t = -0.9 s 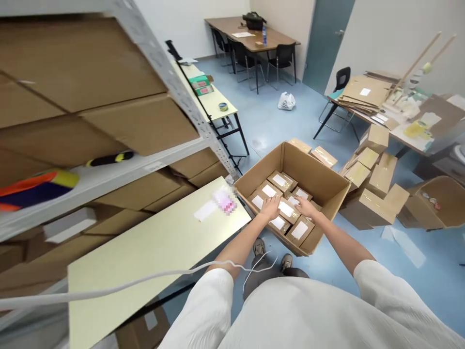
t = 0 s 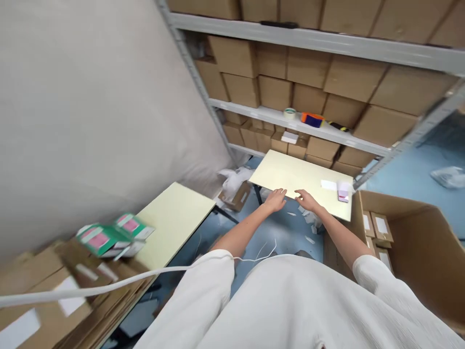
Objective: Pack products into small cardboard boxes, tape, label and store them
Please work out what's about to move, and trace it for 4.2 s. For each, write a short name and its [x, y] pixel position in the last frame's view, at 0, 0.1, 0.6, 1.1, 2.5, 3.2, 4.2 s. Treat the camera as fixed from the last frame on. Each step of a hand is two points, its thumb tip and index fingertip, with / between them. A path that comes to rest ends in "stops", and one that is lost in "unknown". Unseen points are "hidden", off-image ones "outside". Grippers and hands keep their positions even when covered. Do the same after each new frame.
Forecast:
small green and pink product box: [133, 227] [133, 227] [133, 227] [133, 227] [125, 228] [151, 223] [217, 193]
left hand: [284, 201]/[287, 191] [272, 203]/[274, 193] [217, 228]/[213, 218] [190, 245]/[183, 235] [150, 234]/[141, 229] [164, 224]/[159, 226] [220, 205]/[219, 200]
right hand: [296, 198]/[293, 192] [283, 198]/[280, 193] [232, 209]/[225, 209] [202, 226]/[195, 226] [149, 223]/[144, 225] [166, 219]/[166, 220] [223, 202]/[223, 201]

